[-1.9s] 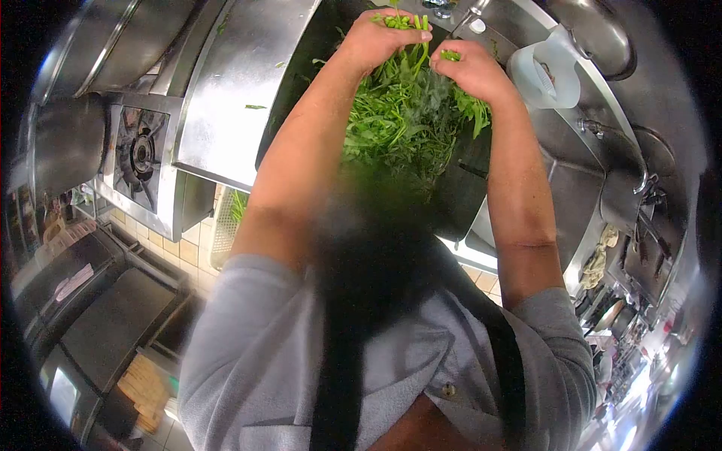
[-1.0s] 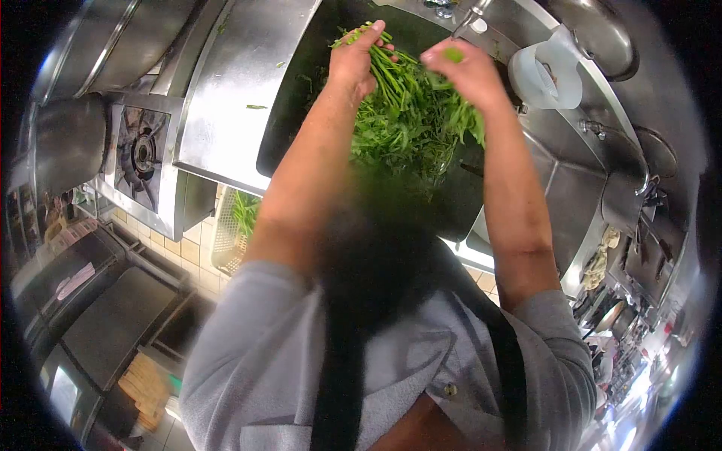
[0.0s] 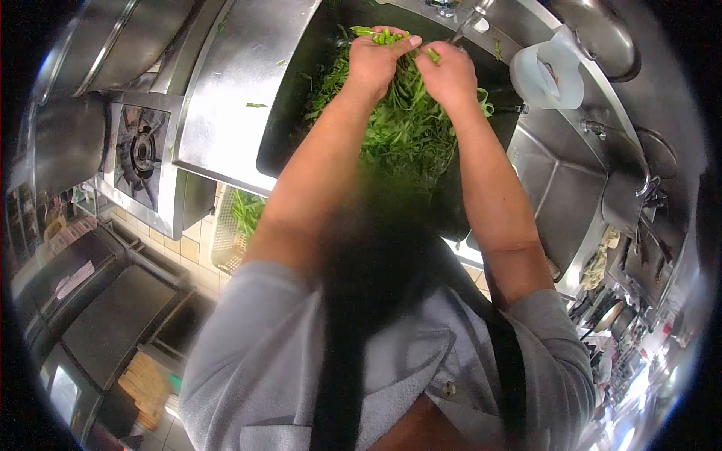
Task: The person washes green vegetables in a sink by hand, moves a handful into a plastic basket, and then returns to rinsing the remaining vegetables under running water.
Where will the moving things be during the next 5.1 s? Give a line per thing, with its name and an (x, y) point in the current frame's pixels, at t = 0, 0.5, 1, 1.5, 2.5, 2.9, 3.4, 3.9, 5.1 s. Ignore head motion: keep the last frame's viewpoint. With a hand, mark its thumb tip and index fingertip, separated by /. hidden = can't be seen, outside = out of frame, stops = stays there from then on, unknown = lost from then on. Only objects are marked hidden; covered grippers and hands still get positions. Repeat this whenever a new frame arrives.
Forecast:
bunch of leafy green stalks: (408, 86) (414, 86) (415, 88) (404, 86) (445, 104) (435, 92) (429, 88) (428, 84) (415, 87)
left hand: (421, 38)/(410, 36) (401, 33)/(387, 32) (420, 34)/(412, 35) (365, 25)/(360, 27) (442, 38)/(458, 41) (437, 33)/(441, 37) (433, 40)/(438, 41) (443, 43)/(444, 42) (400, 36)/(399, 30)
right hand: (418, 53)/(426, 46) (451, 37)/(448, 42) (418, 48)/(424, 41) (470, 45)/(471, 43) (454, 88)/(451, 84) (455, 63)/(465, 56) (442, 55)/(446, 50) (442, 53)/(444, 44) (441, 45)/(442, 44)

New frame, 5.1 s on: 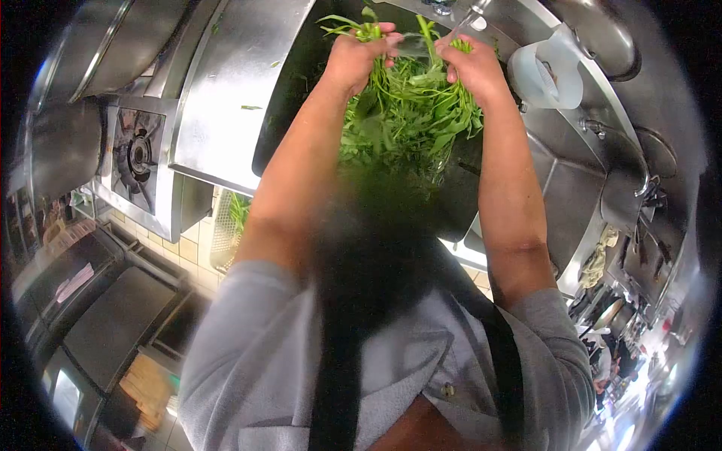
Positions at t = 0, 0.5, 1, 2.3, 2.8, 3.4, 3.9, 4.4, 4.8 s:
bunch of leafy green stalks: (411, 88) (396, 79) (403, 87) (404, 88) (406, 89) (405, 90) (403, 90) (400, 88) (406, 89)
left hand: (396, 36)/(395, 30) (394, 30)/(391, 29) (407, 41)/(406, 37) (404, 25)/(401, 23) (374, 21)/(371, 21) (394, 24)/(400, 24) (397, 38)/(395, 37) (395, 33)/(396, 31) (393, 34)/(393, 33)
right hand: (437, 45)/(438, 43) (465, 53)/(465, 45) (421, 57)/(422, 53) (424, 64)/(423, 63) (461, 49)/(454, 47) (402, 57)/(405, 51) (427, 54)/(425, 52) (416, 61)/(416, 54) (437, 43)/(435, 45)

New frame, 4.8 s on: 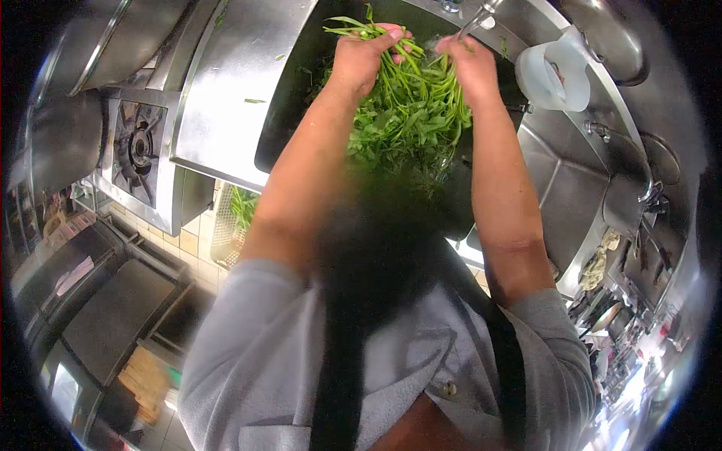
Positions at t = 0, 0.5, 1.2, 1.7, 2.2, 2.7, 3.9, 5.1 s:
bunch of leafy green stalks: (413, 86) (411, 86) (416, 89) (415, 90) (427, 79) (413, 92) (448, 85) (486, 126)
left hand: (401, 29)/(401, 29) (408, 25)/(410, 24) (401, 21)/(403, 21) (406, 23)/(413, 23) (351, 15)/(357, 10) (399, 20)/(410, 19) (422, 7)/(434, 7) (454, 43)/(442, 36)
right hand: (445, 40)/(443, 42) (429, 49)/(430, 44) (420, 48)/(419, 45) (419, 48)/(421, 39) (525, 38)/(515, 37) (407, 61)/(410, 52) (470, 51)/(466, 52) (493, 91)/(490, 90)

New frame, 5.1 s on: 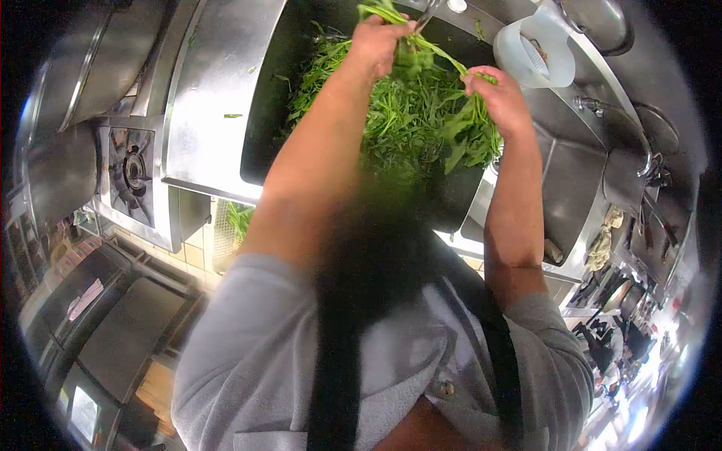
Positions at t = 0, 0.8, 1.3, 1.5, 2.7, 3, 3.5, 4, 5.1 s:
bunch of leafy green stalks: (465, 113) (472, 111) (468, 101) (443, 87) (428, 60) (372, 94) (220, 259) (245, 232) (237, 230)
left hand: (420, 31)/(408, 25) (414, 24)/(406, 27) (399, 29)/(392, 35) (409, 31)/(401, 39) (448, 68)/(421, 25) (383, 107)/(364, 78) (212, 251)/(209, 250) (246, 230)/(232, 239) (238, 196)/(230, 208)
right hand: (468, 76)/(465, 75) (473, 64)/(471, 64) (447, 50)/(446, 45) (412, 46)/(418, 39) outside (458, 34)/(423, 37) (464, 132)/(456, 129) (455, 151)/(457, 144) (431, 132)/(435, 121)

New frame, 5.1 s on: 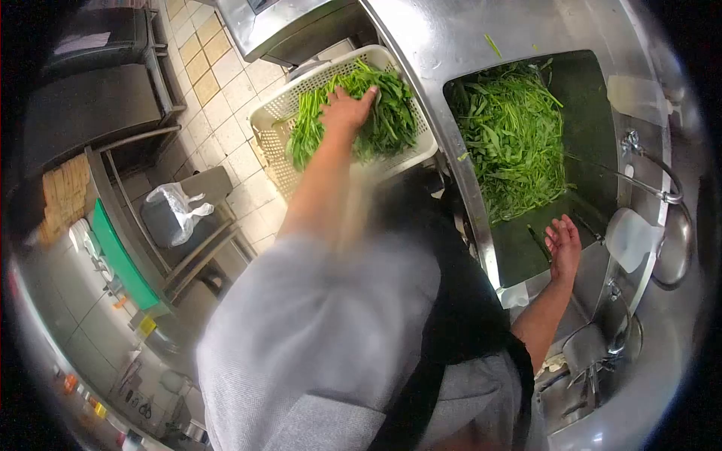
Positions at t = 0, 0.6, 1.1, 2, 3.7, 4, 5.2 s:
left hand: (374, 84)/(339, 82) (476, 51)/(465, 13) (527, 60)/(529, 24) (510, 58)/(524, 24) unknown
right hand: (563, 219)/(564, 213) (625, 161)/(620, 152) (550, 99)/(561, 87) (584, 160)/(579, 151) (544, 163)/(542, 149) (559, 139)/(558, 135) (517, 168)/(530, 152)

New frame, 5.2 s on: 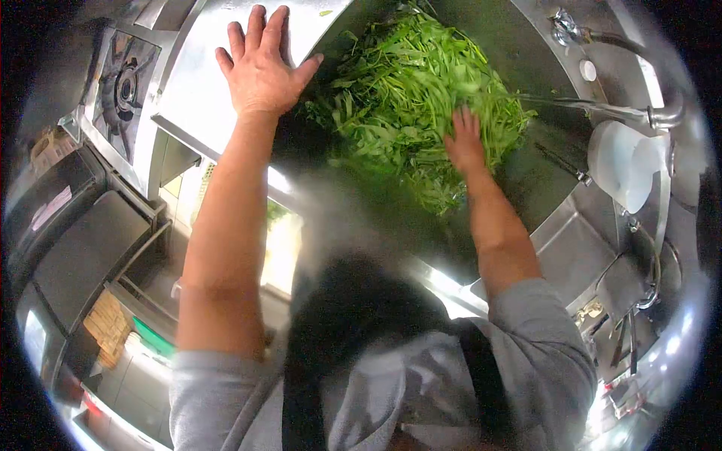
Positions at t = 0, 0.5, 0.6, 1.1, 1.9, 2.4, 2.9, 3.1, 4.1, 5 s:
single leafy green stalk: hidden hidden hidden (501, 78) (546, 124) (540, 117) (540, 117) (518, 106) (229, 201) hidden
left hand: (319, 48)/(289, 2) (318, 46)/(289, 2) (318, 46)/(289, 1) (313, 51)/(285, 4) (531, 65)/(521, 64) (529, 81)/(518, 81) (536, 138)/(521, 88) (523, 142)/(515, 97) (223, 185)/(215, 181) (327, 27)/outside
right hand: (448, 131)/(455, 104) (475, 71)/(478, 68) (466, 52)/(467, 49) (499, 38)/(499, 32) (571, 113)/(568, 104) (565, 106)/(563, 104) (549, 78)/(541, 70) (524, 64)/(515, 58) (484, 74)/(481, 70) (412, 36)/(428, 21)

